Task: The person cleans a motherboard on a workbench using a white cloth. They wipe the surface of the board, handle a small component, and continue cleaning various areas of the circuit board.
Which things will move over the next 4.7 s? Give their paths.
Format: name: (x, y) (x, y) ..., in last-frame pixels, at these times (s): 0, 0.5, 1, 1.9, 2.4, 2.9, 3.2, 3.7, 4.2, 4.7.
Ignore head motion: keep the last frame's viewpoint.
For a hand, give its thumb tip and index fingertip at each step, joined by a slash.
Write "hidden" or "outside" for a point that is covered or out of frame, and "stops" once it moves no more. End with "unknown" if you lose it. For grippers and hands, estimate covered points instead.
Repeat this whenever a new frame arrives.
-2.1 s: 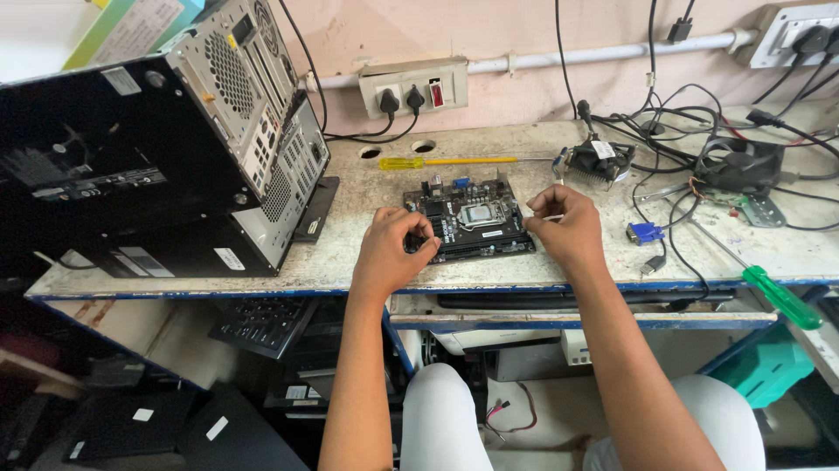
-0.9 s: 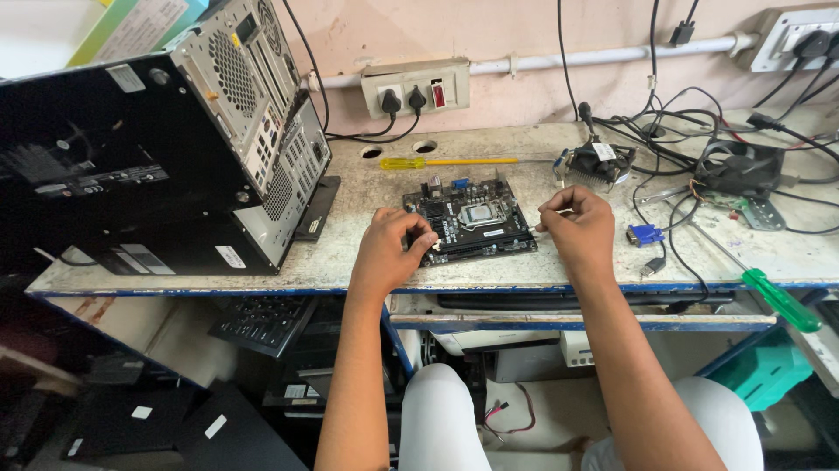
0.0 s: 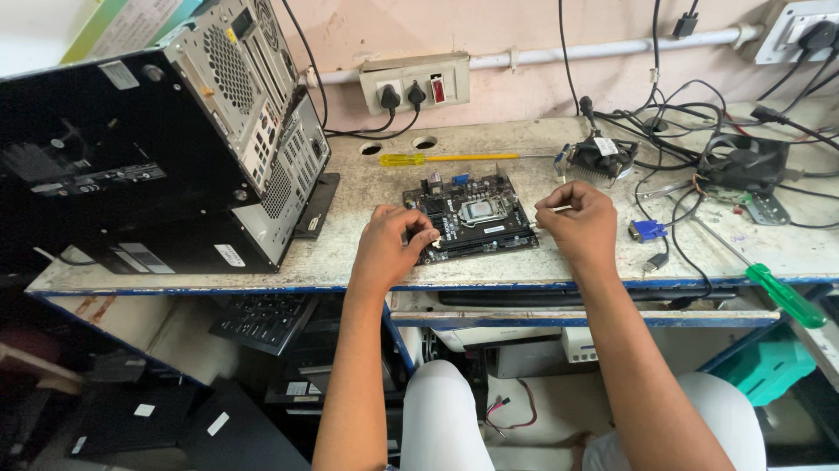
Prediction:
right hand: (542, 213)/(548, 204) (533, 216)/(538, 209) (529, 225)/(534, 210) (543, 218)/(541, 204) (549, 214)/(547, 202) (548, 212)/(545, 203) (546, 209)/(544, 203) (548, 210)/(548, 202) (527, 223)/(531, 209) (526, 227)/(530, 213)

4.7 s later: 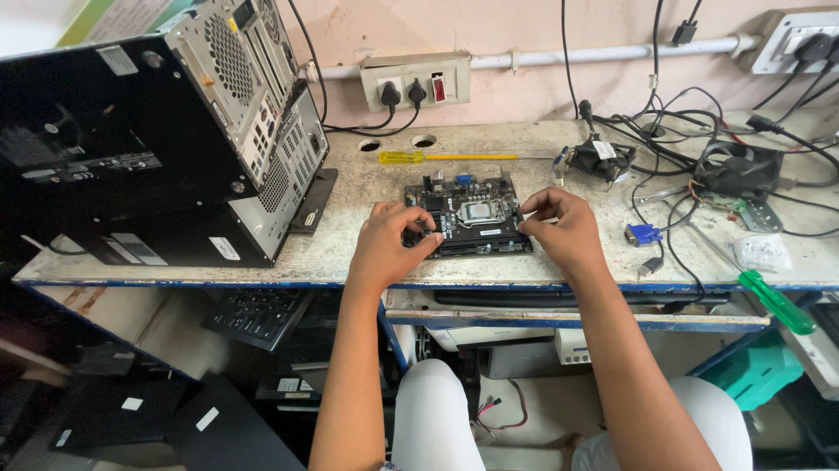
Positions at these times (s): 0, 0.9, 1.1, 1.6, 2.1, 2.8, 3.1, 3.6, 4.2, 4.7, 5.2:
left hand: (440, 239)/(427, 232) (430, 232)/(425, 228) (428, 234)/(425, 227) (429, 234)/(425, 227) (433, 233)/(425, 227) (433, 237)/(425, 229) (434, 236)/(426, 225) (439, 242)/(425, 232) (440, 237)/(424, 232) (445, 243)/(426, 220) (445, 235)/(427, 210)
right hand: (523, 227)/(526, 212) (545, 209)/(544, 204) (545, 208)/(546, 203) (545, 210)/(546, 204) (545, 211)/(544, 204) (550, 207)/(546, 205) (551, 210)/(544, 207) (525, 226)/(529, 214) (530, 212)/(536, 210) (513, 218)/(517, 212) (592, 178)/(600, 185)

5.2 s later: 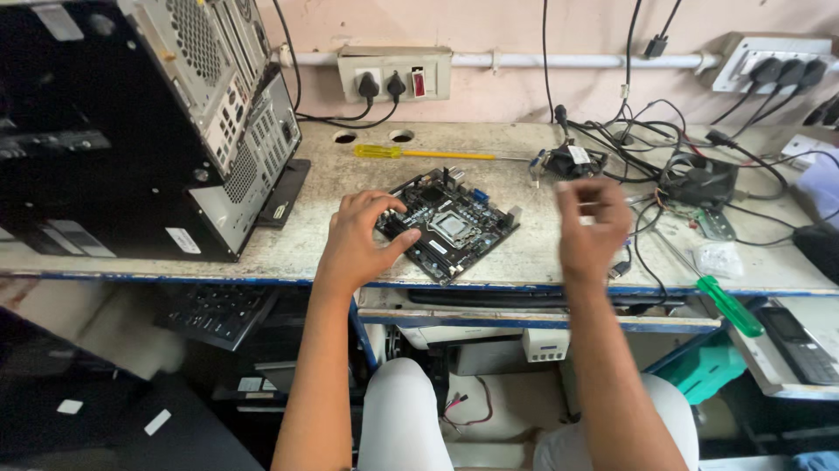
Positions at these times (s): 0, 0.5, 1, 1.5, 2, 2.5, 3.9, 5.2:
small white packet: (717, 259) (707, 246) (483, 200) (463, 212) (448, 215) (435, 206) stops
metal tweezers: (638, 199) (638, 199) (638, 199) (638, 199) (638, 199) hidden (591, 193) (533, 186)
left hand: (419, 237)/(401, 211) (417, 238)/(399, 213) (417, 238)/(398, 210) (449, 225)/(432, 180) (451, 223)/(440, 201) (445, 212)/(436, 194) (431, 212)/(417, 195) (438, 211)/(428, 193)
right hand: (565, 186)/(573, 193) (694, 251)/(704, 237) (472, 201)/(475, 184) (463, 218)/(486, 195) (533, 194)/(525, 184) (618, 205)/(603, 202) (618, 181)/(630, 165) (522, 191)/(528, 183)

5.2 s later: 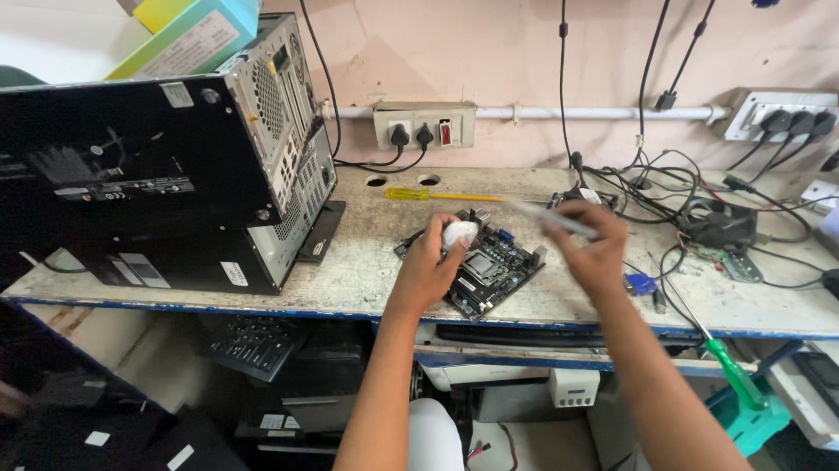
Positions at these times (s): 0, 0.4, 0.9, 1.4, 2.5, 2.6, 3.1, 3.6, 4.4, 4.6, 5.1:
small white packet: (460, 234) (451, 232) (451, 231) (449, 230) (435, 221) (433, 221) (430, 229) (433, 229) (454, 230) stops
metal tweezers: (553, 218) (490, 229) (488, 238) (486, 235) (468, 220) (465, 229) (462, 235) (470, 233) (478, 227) stops
left hand: (464, 241)/(455, 225) (460, 236)/(455, 221) (456, 230)/(447, 222) (457, 227)/(447, 221) (430, 218)/(432, 216) (430, 217)/(429, 217) (421, 217)/(426, 226) (430, 219)/(426, 222) (457, 234)/(446, 224) (455, 226)/(446, 223) (463, 230)/(457, 220)
right hand: (543, 223)/(549, 216) (509, 242)/(509, 230) (501, 248)/(506, 239) (498, 251)/(503, 242) (479, 234)/(484, 231) (470, 241)/(477, 238) (466, 245)/(480, 247) (466, 243)/(481, 247) (471, 237)/(482, 238) stops

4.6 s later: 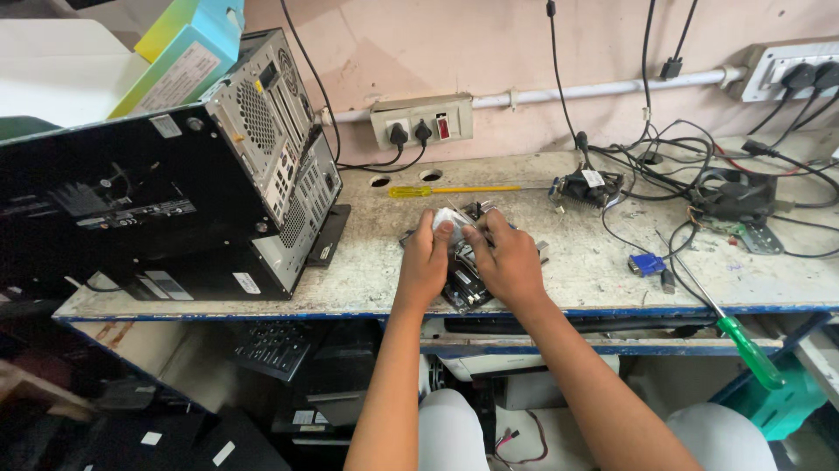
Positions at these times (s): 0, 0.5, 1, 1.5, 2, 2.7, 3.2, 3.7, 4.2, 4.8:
small white packet: (447, 221) (448, 222) (448, 224) (448, 224) (457, 227) (464, 232) (441, 224) (446, 228) (462, 231) (450, 225)
left hand: (450, 219)/(443, 217) (457, 222)/(452, 213) (458, 222)/(451, 216) (451, 220)/(452, 222) (466, 229)/(455, 233) (466, 236)/(460, 229) (440, 218)/(444, 228) (445, 220)/(447, 232) (468, 232)/(449, 248) (450, 224)/(444, 218)
right hand: (466, 228)/(480, 230) (465, 230)/(477, 231) (461, 227)/(482, 244) (469, 223)/(488, 248) (473, 221)/(486, 242) (472, 221)/(483, 238) (471, 223)/(487, 243) (467, 226)/(483, 242) (474, 223)/(480, 238) (453, 247)/(463, 226)

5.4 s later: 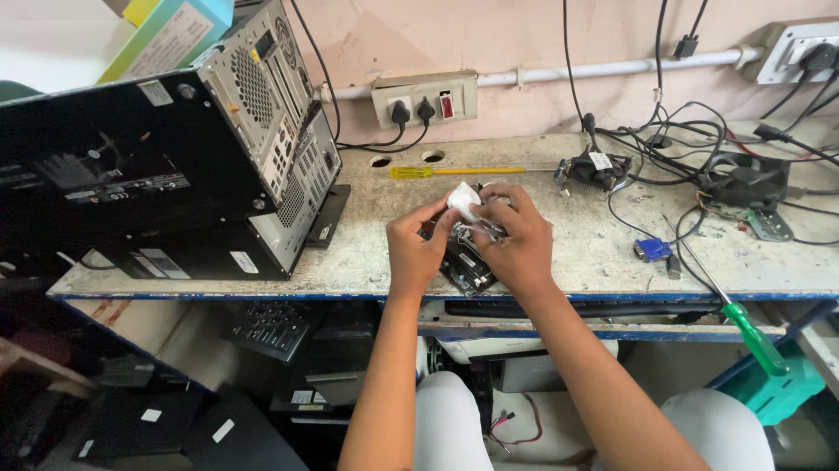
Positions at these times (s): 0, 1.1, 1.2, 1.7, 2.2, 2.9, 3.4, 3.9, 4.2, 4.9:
small white packet: (464, 201) (462, 218) (460, 218) (459, 215) (452, 209) (458, 210) (466, 212) (488, 232) (460, 201) (461, 204)
metal tweezers: (486, 229) (469, 242) (469, 241) (487, 217) (484, 191) (485, 192) (484, 193) (504, 181) (480, 189) (482, 197)
left hand: (458, 213)/(451, 194) (453, 219)/(454, 205) (451, 216)/(452, 203) (450, 207)/(449, 213) (445, 201)/(442, 210) (455, 207)/(450, 211) (466, 216)/(458, 217) (490, 246)/(478, 246) (457, 211)/(453, 211) (458, 216)/(455, 214)
right hand: (475, 226)/(477, 211) (464, 238)/(463, 199) (465, 234)/(463, 199) (468, 217)/(479, 212) (469, 210)/(485, 201) (470, 213)/(479, 219) (475, 209)/(486, 220) (493, 189)/(496, 206) (464, 214)/(472, 196) (461, 218)/(466, 196)

